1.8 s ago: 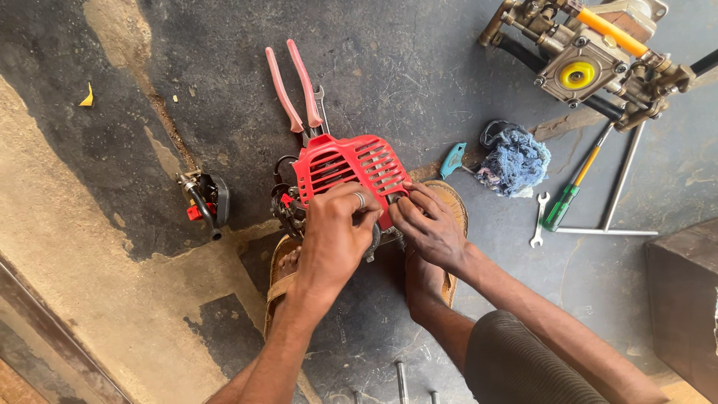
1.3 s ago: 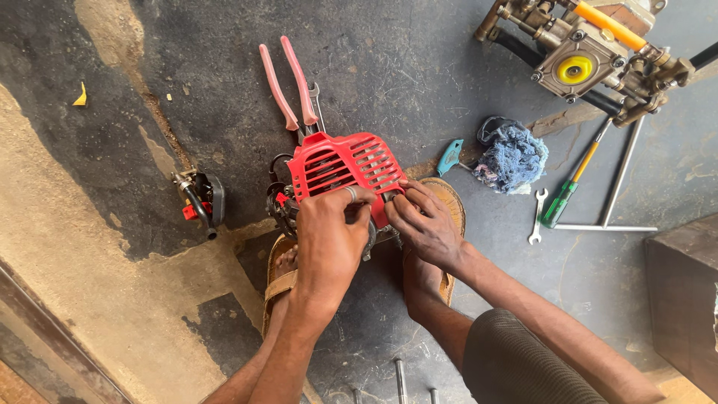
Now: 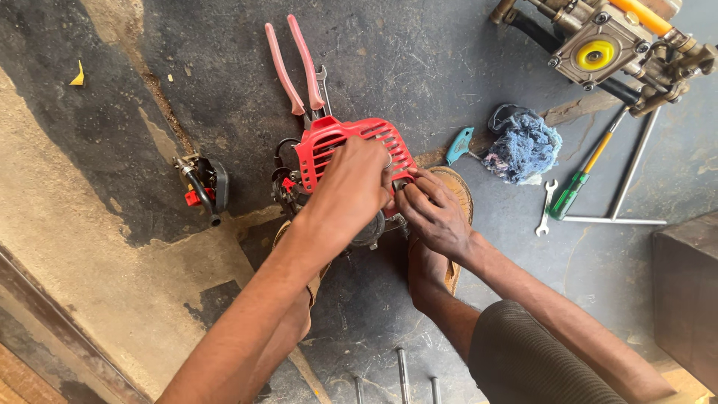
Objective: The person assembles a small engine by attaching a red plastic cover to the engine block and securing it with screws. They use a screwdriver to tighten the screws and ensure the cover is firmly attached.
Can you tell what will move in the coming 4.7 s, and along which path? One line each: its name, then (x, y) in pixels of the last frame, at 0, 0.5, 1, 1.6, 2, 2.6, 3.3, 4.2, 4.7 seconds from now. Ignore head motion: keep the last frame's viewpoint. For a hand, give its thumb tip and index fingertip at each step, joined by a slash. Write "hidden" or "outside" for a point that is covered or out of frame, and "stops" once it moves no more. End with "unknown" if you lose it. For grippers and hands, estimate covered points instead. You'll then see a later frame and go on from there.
red plastic engine cover: (355, 155) (359, 155) (357, 165) (354, 161) (359, 163) (362, 164) (361, 164) (361, 156) (362, 168)
left hand: (382, 178)/(378, 176) (360, 185)/(367, 183) (267, 198)/(269, 201) (360, 253)/(342, 211) (369, 239)/(347, 177) (374, 250)/(348, 205) (376, 250)/(348, 208) (365, 235)/(368, 215) (362, 236)/(362, 197)
right hand: (408, 213)/(399, 193) (406, 211)/(397, 192) (407, 213)/(400, 198) (409, 215)/(403, 202) (408, 217)/(403, 204) (412, 218)/(408, 207) (411, 224)/(404, 204) (353, 187)/(354, 195) (353, 141)/(350, 147)

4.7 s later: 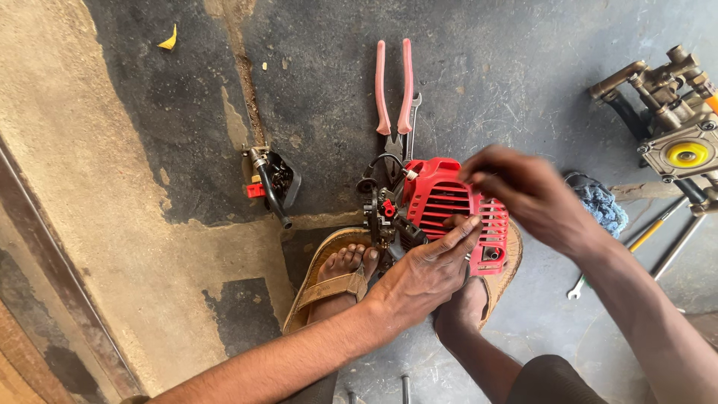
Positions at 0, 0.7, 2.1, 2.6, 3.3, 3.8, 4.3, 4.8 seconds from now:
red plastic engine cover: (454, 205) (449, 200) (447, 212) (456, 219) (467, 238) (500, 233) (498, 228) (496, 234)
small engine block: (424, 228) (424, 225) (431, 241) (437, 247) (428, 248) (444, 242) (438, 220) (440, 223)
left hand: (441, 272)/(448, 234) (444, 299)/(450, 235) (430, 286)/(440, 229) (428, 288)/(440, 239) (407, 280)/(381, 211) (420, 299)/(403, 226) (415, 275)/(397, 203) (413, 275)/(410, 212)
right hand: (472, 184)/(457, 186) (466, 184)/(468, 168) (476, 198)/(478, 181) (466, 216)/(480, 178) (495, 270)/(481, 201) (530, 289)/(510, 206) (522, 273)/(522, 190) (518, 286)/(544, 227)

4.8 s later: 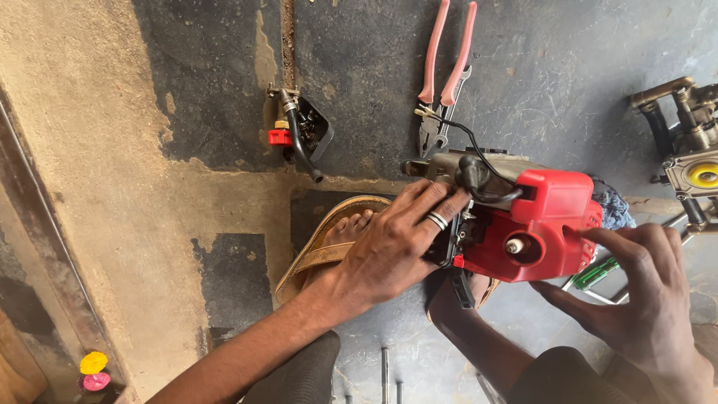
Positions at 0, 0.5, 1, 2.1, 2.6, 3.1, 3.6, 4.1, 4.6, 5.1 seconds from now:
red plastic engine cover: (536, 227) (536, 259) (530, 266) (510, 253) (498, 264) (492, 270) (484, 272) (488, 281) (486, 290) (474, 307)
small engine block: (485, 208) (486, 216) (484, 219) (468, 211) (465, 212) (466, 213) (457, 213) (459, 213) (455, 224) (453, 235)
left hand: (448, 258)/(465, 191) (446, 265)/(485, 218) (439, 271)/(477, 227) (423, 265)/(441, 215) (414, 276)/(436, 233) (407, 286)/(437, 239) (399, 280)/(427, 240) (399, 273)/(431, 243) (380, 287)/(411, 256) (392, 276)/(417, 271)
right hand: (547, 281)/(597, 226) (540, 302)/(569, 265) (522, 300)/(559, 275) (507, 312)/(528, 181) (496, 310)/(500, 208) (474, 320)/(487, 224) (476, 322)/(482, 224) (495, 319)/(498, 222) (484, 328)/(493, 252) (478, 340)/(485, 282)

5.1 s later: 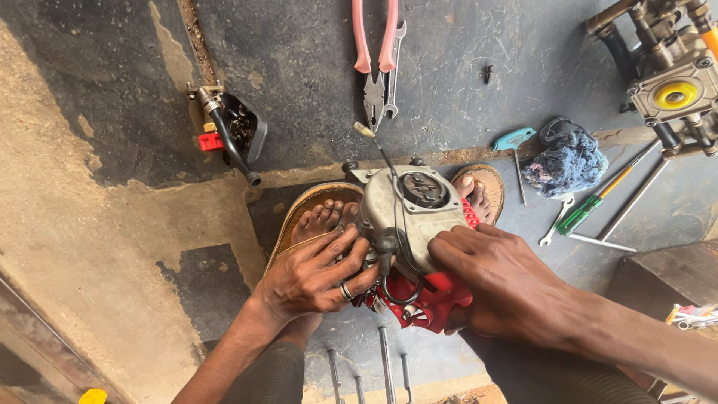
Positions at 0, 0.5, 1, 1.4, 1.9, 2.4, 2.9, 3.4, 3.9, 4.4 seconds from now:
red plastic engine cover: (438, 292) (443, 266) (440, 229) (441, 230) (440, 201) (437, 247) (435, 273) (435, 280) (435, 290) (433, 298)
small engine block: (411, 219) (404, 214) (396, 206) (393, 206) (391, 206) (392, 212) (399, 223) (401, 225) (403, 231) (402, 237)
green and yellow screwdriver: (604, 193) (604, 193) (604, 193) (658, 237) (592, 308) (613, 159) (544, 168) (509, 144) (486, 168) (469, 203)
left hand: (357, 269)/(381, 260) (349, 291)/(363, 240) (356, 268)/(353, 209) (360, 275)/(352, 211) (365, 262)/(347, 192) (355, 284)/(353, 229) (341, 287)/(360, 247) (331, 302)/(359, 260) (339, 288)/(360, 263) (338, 290)/(357, 264)
right hand: (445, 324)/(444, 265) (478, 270)/(451, 210) (588, 203)/(624, 184) (620, 249)/(624, 234) (595, 330)/(592, 294) (493, 197)/(482, 177) (506, 186)/(493, 184) (529, 138)/(516, 137) (488, 154)/(496, 138) (460, 202)/(475, 189)

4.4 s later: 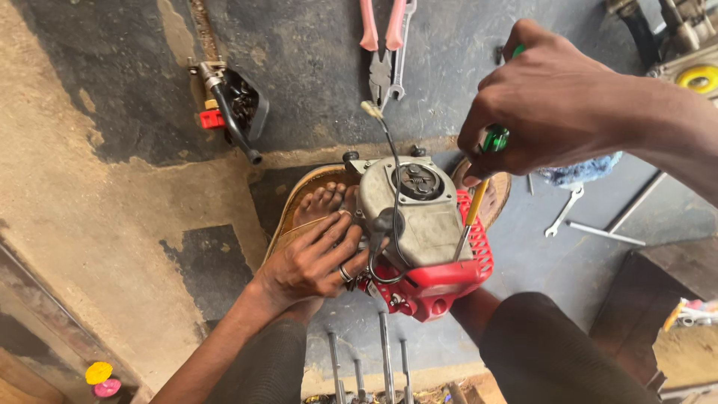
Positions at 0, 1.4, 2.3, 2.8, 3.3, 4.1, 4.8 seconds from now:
red plastic engine cover: (440, 283) (452, 218) (467, 209) (483, 193) (460, 190) (458, 184) (453, 182)
small engine block: (411, 221) (404, 196) (409, 201) (416, 191) (400, 193) (403, 197) (389, 191)
green and yellow screwdriver: (482, 185) (546, 101) (517, 105) stops
left hand: (343, 272)/(364, 246) (356, 254)/(354, 180) (373, 254)/(361, 173) (358, 250)/(352, 164) (360, 247)/(349, 161) (369, 237)/(352, 162) (370, 241)/(352, 160)
right hand: (473, 185)/(488, 172) (551, 112)/(552, 89) (490, 258)/(495, 155) (535, 157)/(505, 159) (501, 228)/(493, 192) (481, 223)/(491, 191) (484, 274)/(536, 148)

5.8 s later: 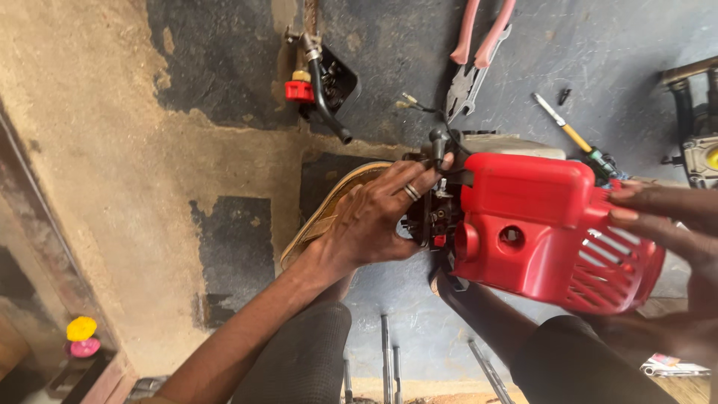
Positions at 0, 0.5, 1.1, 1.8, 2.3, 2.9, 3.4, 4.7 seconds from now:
red plastic engine cover: (550, 233) (559, 226) (548, 224) (603, 202) (632, 198) (612, 206) (605, 209) (610, 193)
small engine block: (480, 196) (485, 197) (484, 196) (526, 182) (539, 183) (530, 187) (527, 186) (518, 185)
left hand: (431, 235)/(450, 158) (435, 237)/(443, 173) (438, 242)/(445, 178) (492, 244)/(495, 163) (509, 244)/(514, 164) (507, 249)/(520, 173) (504, 247)/(522, 175) (495, 246)/(506, 167)
right hand: (591, 311)/(626, 209) (593, 306)/(619, 201) (589, 293)/(549, 219) (648, 258)/(590, 176) (640, 268)/(691, 128) (624, 272)/(669, 146) (606, 262)/(669, 147) (596, 283)/(539, 241)

